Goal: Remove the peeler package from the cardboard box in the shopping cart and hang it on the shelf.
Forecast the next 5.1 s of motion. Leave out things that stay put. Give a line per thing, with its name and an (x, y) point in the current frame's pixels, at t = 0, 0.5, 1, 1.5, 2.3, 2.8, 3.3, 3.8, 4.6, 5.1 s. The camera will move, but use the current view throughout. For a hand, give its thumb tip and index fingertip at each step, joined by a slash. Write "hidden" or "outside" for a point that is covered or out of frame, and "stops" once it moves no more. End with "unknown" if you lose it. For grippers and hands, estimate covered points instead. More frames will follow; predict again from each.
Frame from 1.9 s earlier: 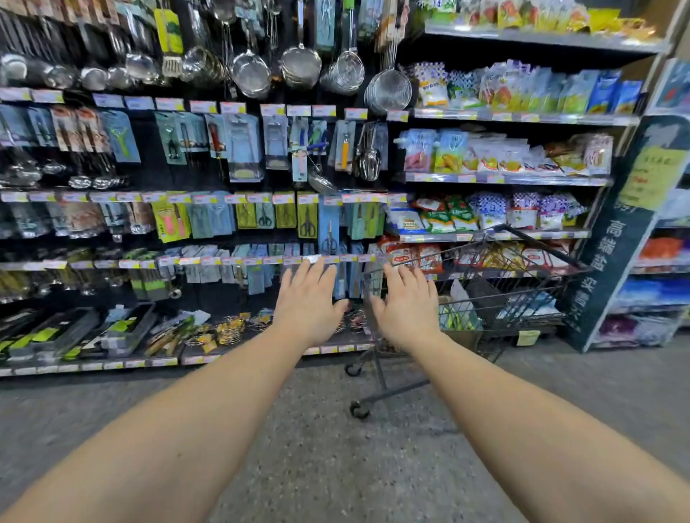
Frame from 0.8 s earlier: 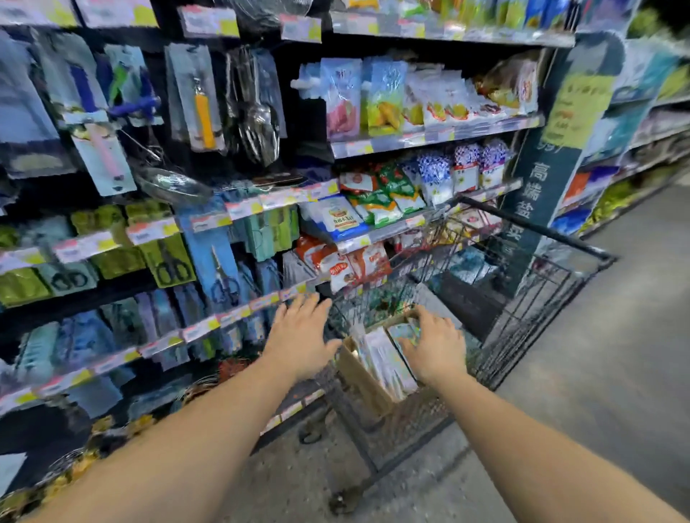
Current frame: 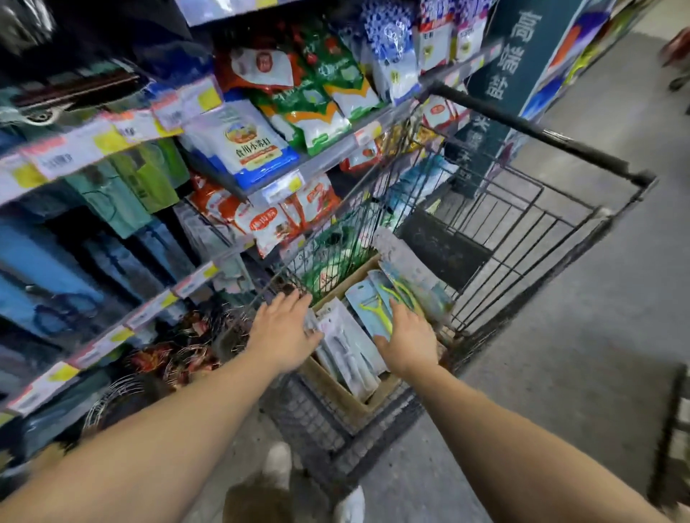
white peeler package: (348, 343) (348, 343) (342, 347) (336, 325) (290, 323) (310, 291) outside hidden hidden hidden
white peeler package: hidden hidden hidden (313, 323) (325, 342) (348, 310) (82, 356) hidden hidden hidden
left hand: (324, 327)/(309, 287) (319, 339)/(312, 304) (323, 359)/(310, 336) (340, 363)/(330, 341) (298, 352)/(288, 344) (317, 308)/(311, 304) (26, 428)/(44, 381) unknown
right hand: (374, 330)/(394, 295) (354, 343)/(373, 321) (343, 357)/(355, 343) (337, 330)/(347, 329) (331, 343)/(328, 348) (353, 299)/(349, 307) (11, 386)/(40, 353) unknown

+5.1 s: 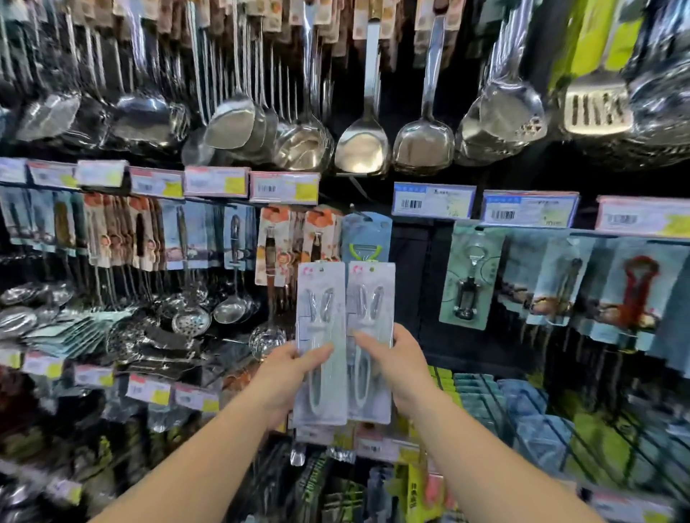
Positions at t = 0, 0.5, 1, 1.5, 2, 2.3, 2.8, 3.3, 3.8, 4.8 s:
white peeler package: (321, 343) (344, 322) (353, 313) (344, 303) (346, 299) (349, 307) (356, 315) (355, 320) (388, 304) (423, 294)
white peeler package: (370, 341) (405, 313) (393, 310) (382, 302) (391, 299) (414, 294) (417, 290) (420, 288) (391, 273) (391, 273)
left hand: (337, 346)/(329, 354) (354, 329)/(350, 332) (362, 324)/(354, 330) (355, 318)/(356, 313) (356, 313)/(355, 308) (359, 320)/(358, 316) (369, 325)/(365, 324) (364, 330)/(362, 329) (398, 319)/(389, 315) (442, 297)/(428, 300)
right hand: (352, 332)/(364, 322) (394, 310)/(407, 301) (380, 305)/(391, 297) (370, 297)/(380, 289) (382, 294)/(390, 286) (406, 292)/(417, 284) (412, 281)/(421, 268) (417, 273)/(430, 261) (401, 308)/(406, 294) (440, 280)/(436, 269)

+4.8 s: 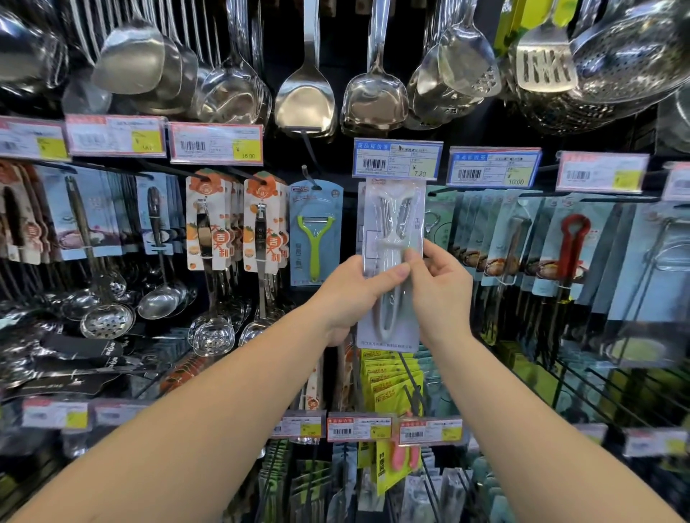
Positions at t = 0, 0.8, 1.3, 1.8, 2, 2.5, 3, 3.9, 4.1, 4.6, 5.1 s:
white peeler package: (390, 264) (391, 268) (392, 267) (391, 259) (393, 255) (391, 263) (394, 265) (400, 258) (397, 253) (380, 244) (380, 244)
blue price tag holder: (397, 160) (397, 160) (397, 160) (406, 136) (407, 136) (407, 135) (406, 142) (407, 141) (406, 138) (398, 159) (398, 159)
left hand: (411, 265)/(394, 270) (363, 245)/(372, 248) (365, 206)/(361, 184) (349, 184)/(363, 137) (353, 185)/(360, 136) (354, 185)/(361, 135) (356, 194)/(358, 145) (356, 196)/(362, 142) (360, 194)/(362, 141) (343, 228)/(359, 190) (430, 332)/(429, 311)
right hand: (407, 248)/(405, 236) (410, 251)/(404, 237) (410, 252)/(407, 238) (409, 249)/(409, 235) (412, 249)/(411, 232) (410, 255)/(407, 239) (410, 253)/(400, 236) (420, 251)/(417, 233) (416, 241)/(411, 224) (402, 245)/(433, 237) (466, 337)/(479, 328)

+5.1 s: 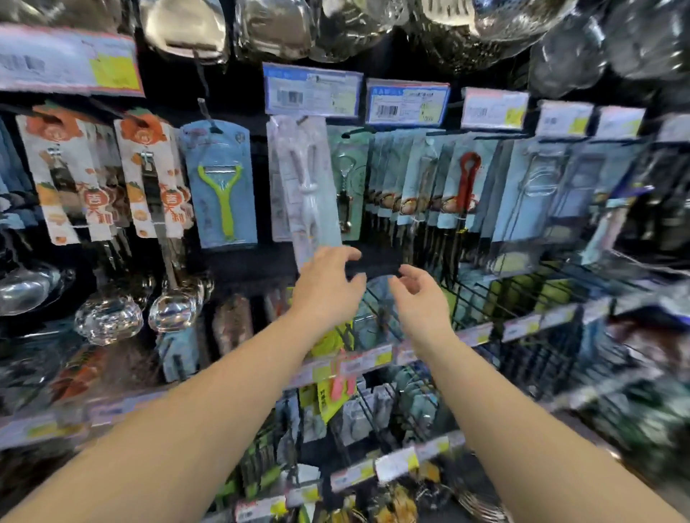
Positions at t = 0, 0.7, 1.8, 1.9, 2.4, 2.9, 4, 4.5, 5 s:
white peeler package: hidden hidden outside outside outside outside outside outside (554, 452)
white peeler package: hidden hidden outside outside outside outside outside outside (596, 412)
left hand: (361, 274)/(357, 254) outside outside outside outside outside outside outside (621, 444)/(567, 444)
right hand: (392, 273)/(401, 263) outside outside outside outside outside outside outside (627, 433)/(578, 411)

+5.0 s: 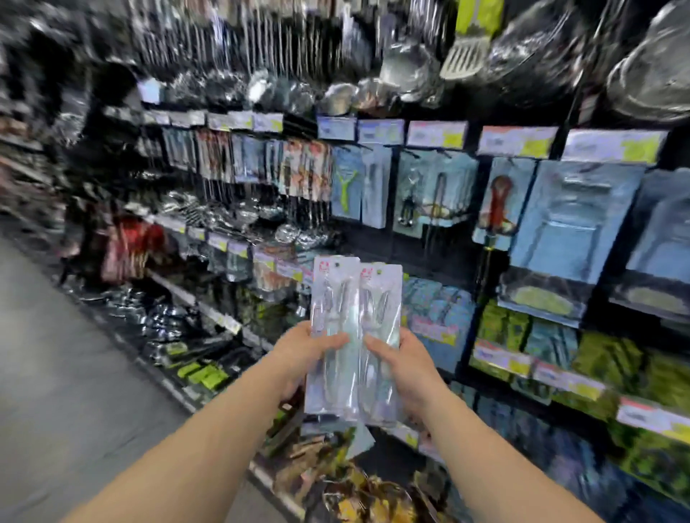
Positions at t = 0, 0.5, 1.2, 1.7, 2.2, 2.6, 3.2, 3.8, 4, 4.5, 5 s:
white peeler package: (333, 335) (307, 228) (312, 174) (312, 169) (311, 168) (314, 177) (337, 189) (337, 187) (341, 190) (352, 178) hidden
white peeler package: (377, 342) (359, 234) (344, 198) (341, 182) (338, 181) (345, 180) hidden hidden hidden hidden hidden
blue price tag holder: (336, 128) (336, 128) (324, 119) (324, 113) (330, 114) (335, 124) (338, 129) (338, 129) (338, 129) (338, 129) hidden
left hand: (352, 342)/(343, 338) (317, 223)/(312, 225) (308, 182)/(312, 175) (302, 175)/(313, 168) (301, 175)/(312, 167) (303, 185)/(317, 178) (331, 193)/(337, 187) (332, 182)/(343, 185) (338, 185)/(344, 186) (344, 233)/(341, 215) (491, 358)/(498, 327)
right hand: (358, 338)/(364, 330) (351, 230)/(358, 222) (335, 197)/(345, 187) (330, 181)/(342, 170) (329, 180)/(339, 168) (341, 174)/(375, 170) (335, 189)/(339, 180) (339, 182)/(331, 169) (343, 186)/(340, 176) (362, 233)/(383, 227) (505, 363)/(553, 356)

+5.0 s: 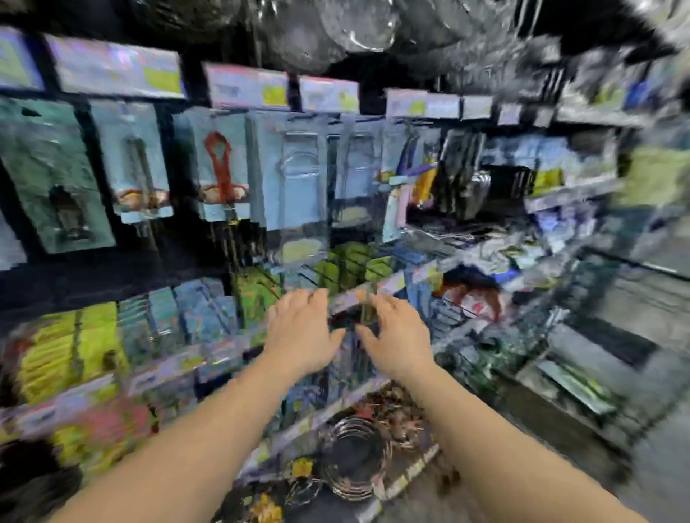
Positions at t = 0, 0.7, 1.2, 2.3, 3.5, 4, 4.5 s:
white peeler package: hidden hidden (581, 360) (536, 413) (541, 394) stops
green peeler on blue card: hidden hidden hidden (621, 377) (608, 363) (594, 389) (590, 401)
left hand: (347, 324)/(322, 294) (621, 325)/(595, 295) (568, 319)/(551, 302) (553, 387)/(531, 379) (565, 385)/(553, 384) stops
right hand: (357, 319)/(372, 289) (625, 328)/(634, 310) (604, 342)/(610, 333) (557, 409)/(555, 404) (624, 374)/(623, 362) (590, 387)/(586, 389) (584, 385)/(615, 405)

